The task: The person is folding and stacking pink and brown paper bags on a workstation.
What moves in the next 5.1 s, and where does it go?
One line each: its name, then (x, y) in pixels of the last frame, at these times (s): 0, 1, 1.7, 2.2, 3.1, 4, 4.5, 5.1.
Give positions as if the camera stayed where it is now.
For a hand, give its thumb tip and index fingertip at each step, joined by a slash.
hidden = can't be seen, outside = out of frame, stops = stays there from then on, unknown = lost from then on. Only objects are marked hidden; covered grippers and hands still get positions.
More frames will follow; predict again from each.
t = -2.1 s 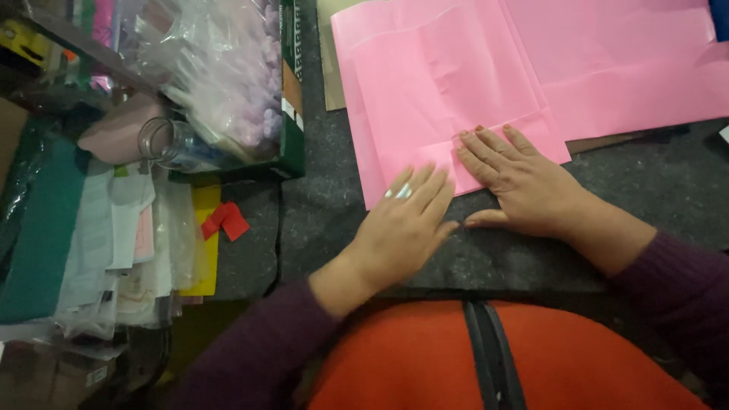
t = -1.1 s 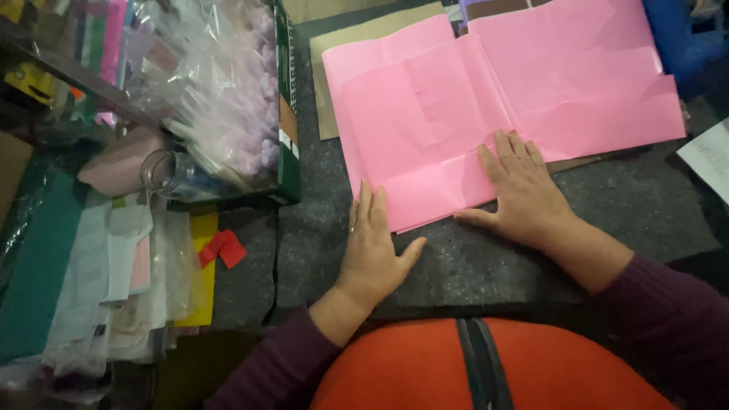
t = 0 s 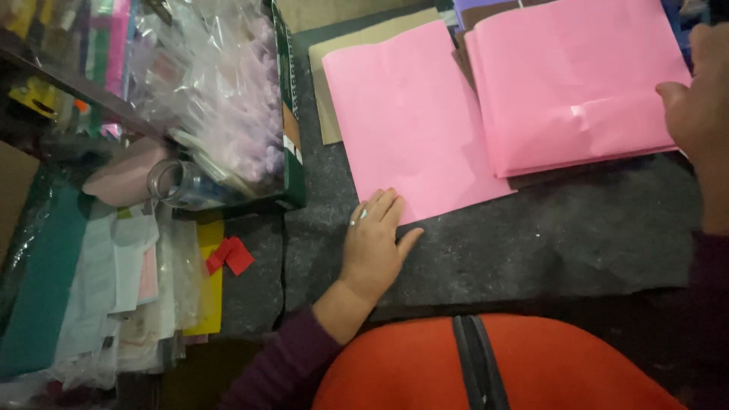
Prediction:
pink paper bag with folded bottom flap: (581, 82) (590, 85) (590, 85) (590, 85) (590, 85) (545, 96) stops
pink paper bag: (412, 123) (393, 152) (402, 141) (399, 147) (399, 141) stops
left hand: (417, 231)/(398, 197) (376, 257)/(376, 250) (353, 218)/(354, 213) (350, 198)/(341, 200) (453, 250)/(440, 192) (451, 248)/(436, 191) (450, 248)/(435, 190) (458, 176)/(433, 130)
right hand: (663, 86)/(684, 74) (486, 226)/(453, 202) (482, 191)/(477, 185) (475, 188)/(487, 161) (570, 139)/(592, 115) (529, 195)/(507, 135) (523, 206)/(504, 141) (491, 167)/(485, 135)

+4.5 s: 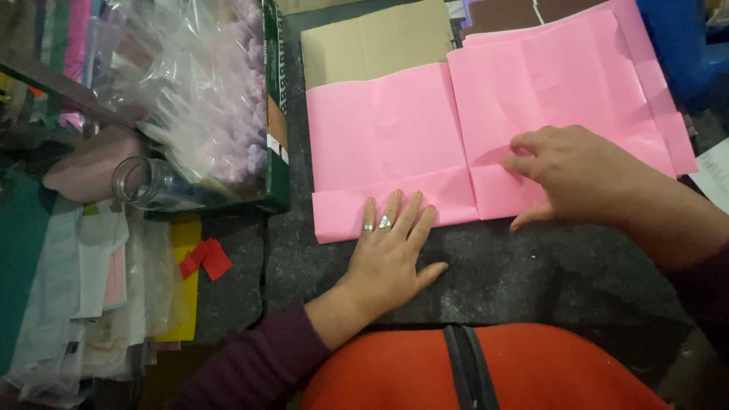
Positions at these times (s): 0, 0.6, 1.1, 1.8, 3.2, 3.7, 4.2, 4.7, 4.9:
pink paper bag: (390, 153) (387, 147) (383, 149) (383, 146) (383, 148) (382, 144) (385, 137) stops
left hand: (441, 267)/(429, 206) (453, 190)/(430, 138) (461, 183)/(426, 117) (468, 138)/(431, 78) (472, 136)/(435, 67) (462, 150)/(447, 111) (470, 193)/(452, 168) (459, 186)/(471, 133) (474, 203)/(499, 186)
right hand: (519, 227)/(503, 156) (489, 184)/(484, 147) (457, 135)/(451, 94) (456, 120)/(445, 79) (461, 77)/(436, 67) (458, 73)/(436, 70) (449, 71)/(442, 66) (457, 79)/(438, 68) (459, 75)/(437, 66)

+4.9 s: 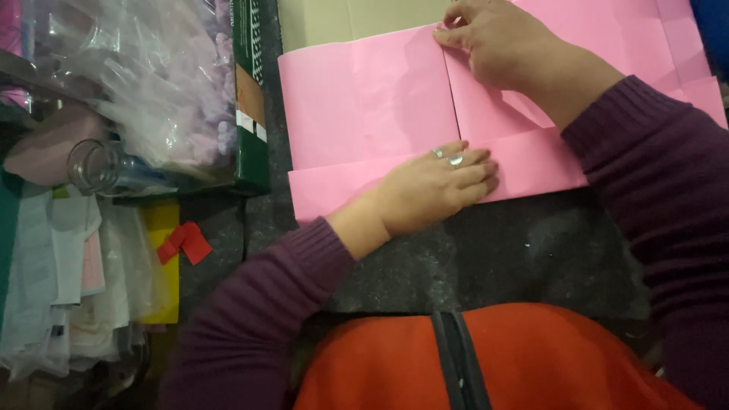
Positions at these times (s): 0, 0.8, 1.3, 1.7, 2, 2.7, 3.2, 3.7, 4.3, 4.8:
pink paper bag with folded bottom flap: (560, 89) (559, 91) (559, 91) (560, 90) (567, 87) (571, 85) (580, 84) (582, 89) stops
pink paper bag: (370, 118) (371, 122) (372, 121) (372, 120) (374, 120) (377, 120) (382, 118) (387, 116) (386, 123) (383, 124)
left hand: (467, 195)/(495, 177) (461, 221)/(486, 181) (468, 233)/(489, 183) (468, 239)/(491, 184) (468, 240)/(491, 184) (446, 202)/(468, 174) (467, 210)/(471, 204) (482, 195)/(472, 196) (475, 217)/(474, 194) (450, 187)/(452, 177)
right hand: (460, 46)/(436, 35) (451, 44)/(435, 32) (450, 43)/(435, 30) (455, 47)/(434, 32) (453, 58)/(438, 32) (478, 169)/(464, 163) (483, 169)/(471, 163) (491, 180)/(471, 165) (479, 166)/(466, 162) (489, 159)/(461, 162)

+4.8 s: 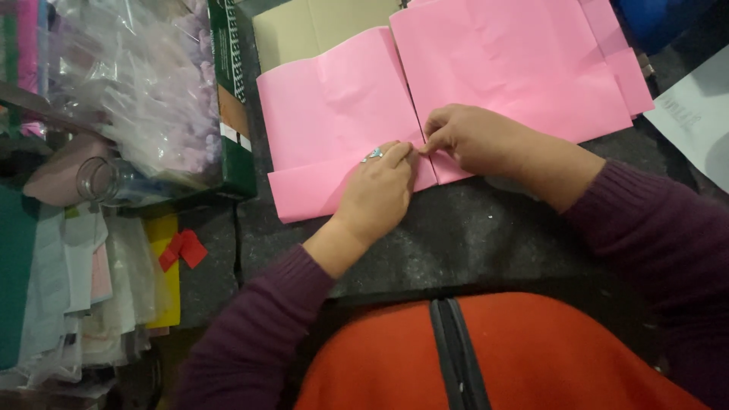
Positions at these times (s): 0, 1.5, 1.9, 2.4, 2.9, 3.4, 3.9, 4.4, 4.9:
left hand: (410, 173)/(412, 164) (398, 173)/(413, 144) (401, 176)/(412, 144) (415, 177)/(410, 143) (414, 176)/(410, 142) (409, 168)/(408, 133) stops
right hand: (447, 146)/(423, 152) (438, 179)/(443, 193) (438, 179)/(446, 194) (444, 189)/(435, 177) (448, 185)/(444, 177) (447, 187)/(444, 178) (434, 177)/(447, 190) (435, 183)/(450, 193) (442, 176)/(452, 170)

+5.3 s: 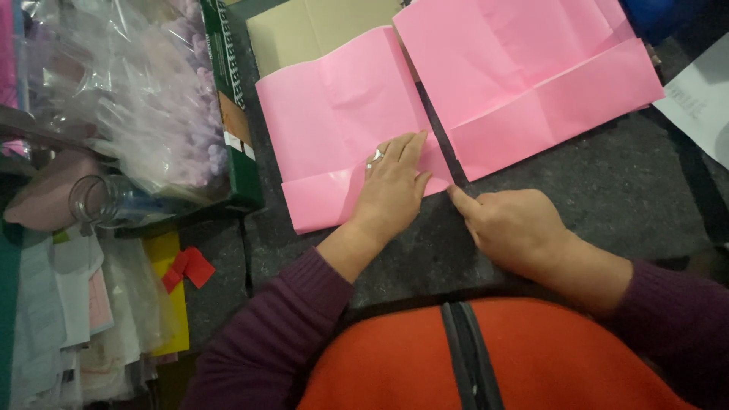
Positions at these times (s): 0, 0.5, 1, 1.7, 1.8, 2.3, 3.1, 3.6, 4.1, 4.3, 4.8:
left hand: (428, 177)/(422, 132) (425, 169)/(422, 132) (422, 168)/(419, 128) (424, 173)/(419, 129) (423, 174)/(426, 129) (421, 172)/(432, 146) (421, 173)/(424, 138) (423, 170)/(420, 142) (434, 179)/(424, 135) (435, 187)/(422, 138) (397, 202)/(373, 153)
right hand: (470, 216)/(451, 192) (466, 200)/(460, 178) (452, 180)/(452, 184) (450, 178)/(469, 180) (457, 173)/(472, 171) (475, 204)/(465, 187) (444, 170)/(438, 156) (434, 170)/(431, 146) stops

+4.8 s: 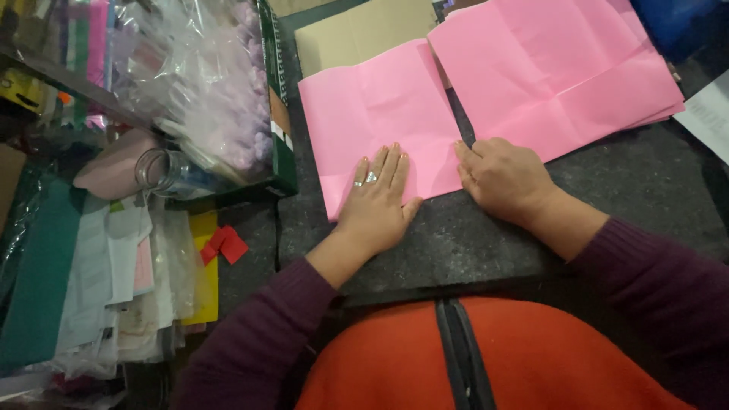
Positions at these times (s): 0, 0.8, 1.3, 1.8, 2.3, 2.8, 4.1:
left hand: (419, 201)/(400, 154) (399, 220)/(389, 169) (344, 217)/(325, 189) (326, 223)/(305, 195) (421, 245)/(381, 183) (401, 245)/(351, 185) (386, 219)/(369, 161)
right hand: (460, 170)/(457, 148) (400, 206)/(395, 153) (397, 216)/(396, 154) (395, 217)/(393, 154) (397, 215)/(394, 155) (391, 217)/(401, 149) (566, 165)/(541, 98)

